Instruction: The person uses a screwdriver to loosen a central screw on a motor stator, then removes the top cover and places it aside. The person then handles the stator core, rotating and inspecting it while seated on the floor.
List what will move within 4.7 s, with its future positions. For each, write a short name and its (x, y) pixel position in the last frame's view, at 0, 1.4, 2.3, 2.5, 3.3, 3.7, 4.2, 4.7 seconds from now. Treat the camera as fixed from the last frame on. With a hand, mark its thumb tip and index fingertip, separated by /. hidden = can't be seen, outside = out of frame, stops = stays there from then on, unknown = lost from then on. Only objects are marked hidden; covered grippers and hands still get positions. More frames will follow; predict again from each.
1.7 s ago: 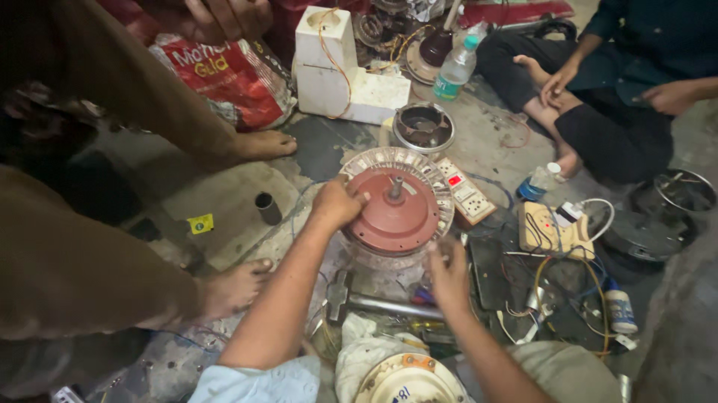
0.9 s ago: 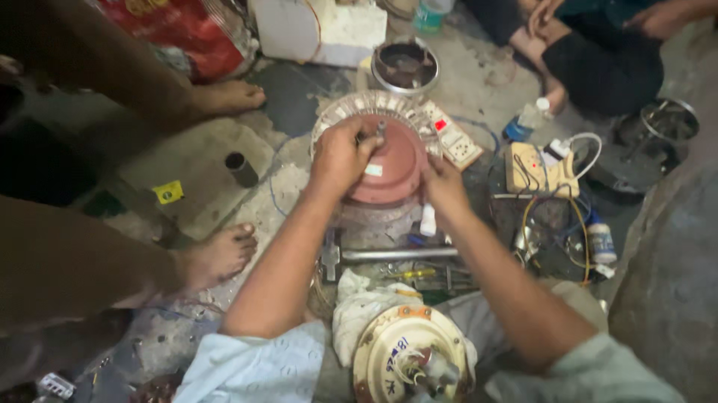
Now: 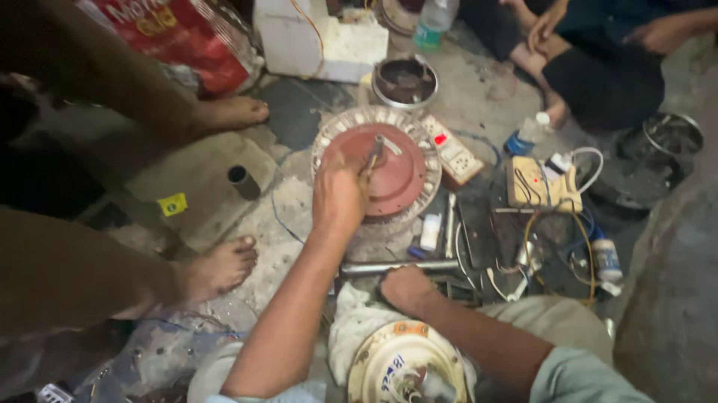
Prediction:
reddish-brown round motor cover: (377, 170) (377, 168) (378, 171) (377, 171) (376, 170) (378, 170) (381, 170) (389, 161)
red-handled pliers: hidden hidden (428, 183) (430, 178) (425, 244) (423, 274) stops
left hand: (367, 170)/(366, 161) (387, 158)/(373, 140) (374, 159)/(374, 150) (377, 159)/(373, 152) (364, 166)/(359, 159) (358, 156)/(351, 171) (329, 161)/(325, 158) (335, 151)/(337, 147)

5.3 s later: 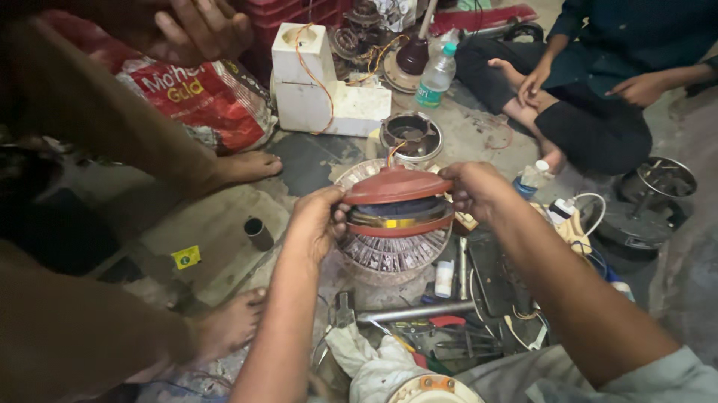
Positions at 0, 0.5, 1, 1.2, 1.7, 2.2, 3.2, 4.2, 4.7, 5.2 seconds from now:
reddish-brown round motor cover: (397, 187) (385, 206) (387, 217) (387, 216) (386, 215) (386, 215) (379, 209) (375, 207) (392, 220) (388, 223)
red-handled pliers: (439, 324) (439, 324) (439, 324) (439, 321) (441, 313) (433, 282) (414, 209) (407, 194) (426, 261) (445, 332)
left hand: (340, 191)/(345, 193) (341, 206)/(330, 184) (393, 212)/(381, 190) (385, 209)/(373, 197) (377, 203)/(369, 202) (377, 213)/(377, 198) (398, 210)/(393, 212) (400, 216)/(390, 210) (397, 202)/(403, 183) (384, 207)/(391, 195)
right hand: (448, 173)/(440, 176) (434, 201)/(428, 184) (437, 257)/(440, 250) (420, 365)/(419, 325) (450, 328)/(442, 318) (498, 359)/(489, 377) (424, 228)/(437, 195) (429, 212)/(439, 191) (427, 354)/(434, 314) (421, 196)/(424, 198)

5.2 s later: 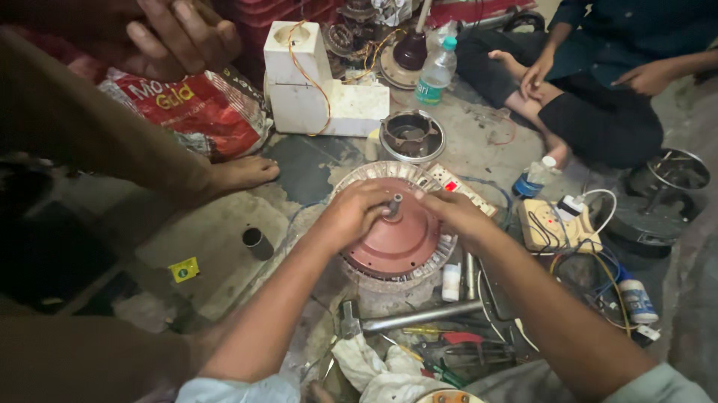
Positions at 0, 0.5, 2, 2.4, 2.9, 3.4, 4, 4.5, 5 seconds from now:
reddish-brown round motor cover: (390, 227) (399, 225) hidden (481, 319) (488, 320) (487, 316) (492, 318) stops
left hand: (386, 212)/(393, 199) (380, 213)/(382, 198) (472, 289)/(508, 282) (368, 324)/(367, 297) (405, 324)/(416, 323) (411, 335)/(414, 321) (409, 331)/(413, 318) (412, 336)/(415, 320) (413, 337)/(415, 322)
right hand: (424, 198)/(426, 199) (404, 189)/(409, 208) (598, 184)/(536, 150) (494, 285)/(495, 268) (505, 279)/(492, 267) (512, 275)/(497, 273) (516, 272)/(497, 269) stops

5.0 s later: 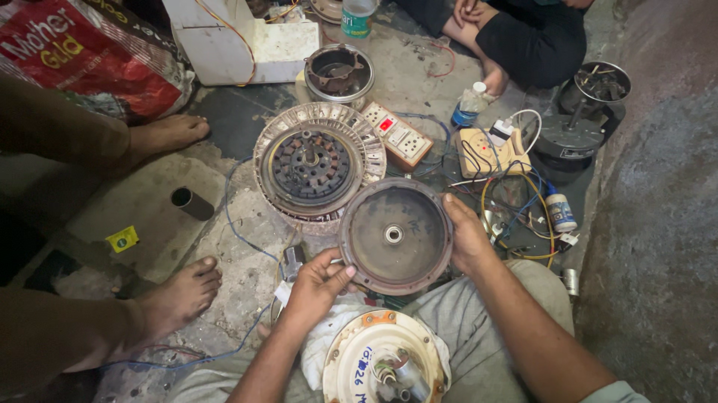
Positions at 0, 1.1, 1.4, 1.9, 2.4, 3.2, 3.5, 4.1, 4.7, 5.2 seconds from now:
reddish-brown round motor cover: (395, 235) (530, 28) outside outside outside outside outside outside hidden hidden
left hand: (354, 271)/(356, 257) (362, 268)/(363, 251) (355, 267)/(354, 249) (347, 270)/(345, 251) (315, 233)/(292, 216) (341, 206)/(276, 172) (340, 203)/(276, 168) (342, 201)/(279, 165) (321, 193)/(263, 164) (365, 301)/(361, 289)
right hand: (449, 196)/(430, 197) outside outside outside (397, 59)/(385, 45) (321, 146)/(325, 147) (323, 143)/(316, 127) (358, 137)/(358, 127) (536, 140)/(547, 120) (413, 280)/(404, 259)

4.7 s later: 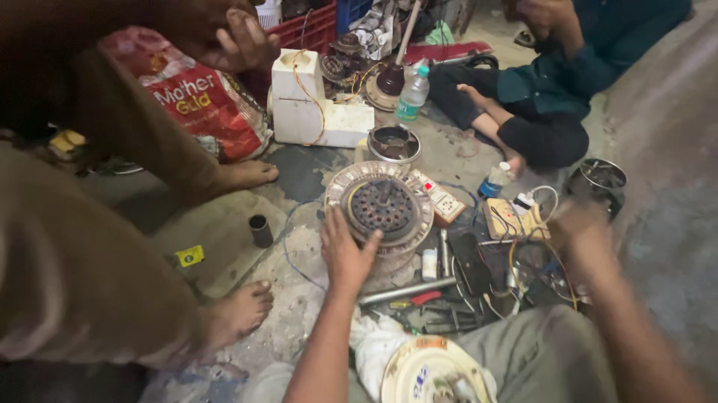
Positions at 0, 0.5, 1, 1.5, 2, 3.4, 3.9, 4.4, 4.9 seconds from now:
left hand: (379, 236)/(334, 207) (414, 336)/(407, 326) (403, 348)/(396, 326) (387, 288)/(380, 265) (394, 235)/(347, 189) (377, 186)/(373, 176) (393, 229)/(346, 184) (391, 231)/(344, 194) (389, 231)/(350, 197)
right hand: (562, 209)/(567, 196) (459, 320)/(450, 300) (460, 292)/(454, 282) (470, 230)/(467, 221) (422, 245)/(421, 236) (418, 255)/(412, 243) stops

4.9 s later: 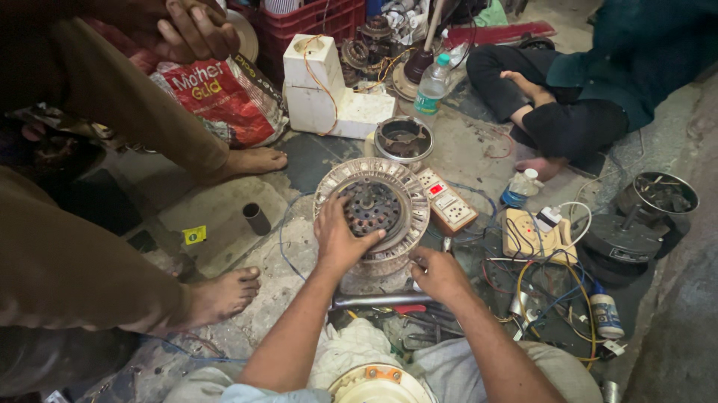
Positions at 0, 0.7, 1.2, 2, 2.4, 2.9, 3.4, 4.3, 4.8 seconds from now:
left hand: (383, 235)/(345, 195) (384, 236)/(340, 192) (381, 235)/(340, 193) (381, 235)/(338, 193) (380, 234)/(339, 194) (371, 249)/(344, 215) (382, 229)/(341, 190) (386, 225)/(350, 193) (389, 230)/(349, 186)
right hand: (413, 267)/(411, 255) (414, 270)/(413, 258) (414, 270)/(413, 258) (413, 272)/(412, 259) (413, 272)/(413, 260) (414, 270)/(414, 257) (412, 272)/(411, 259) outside unknown

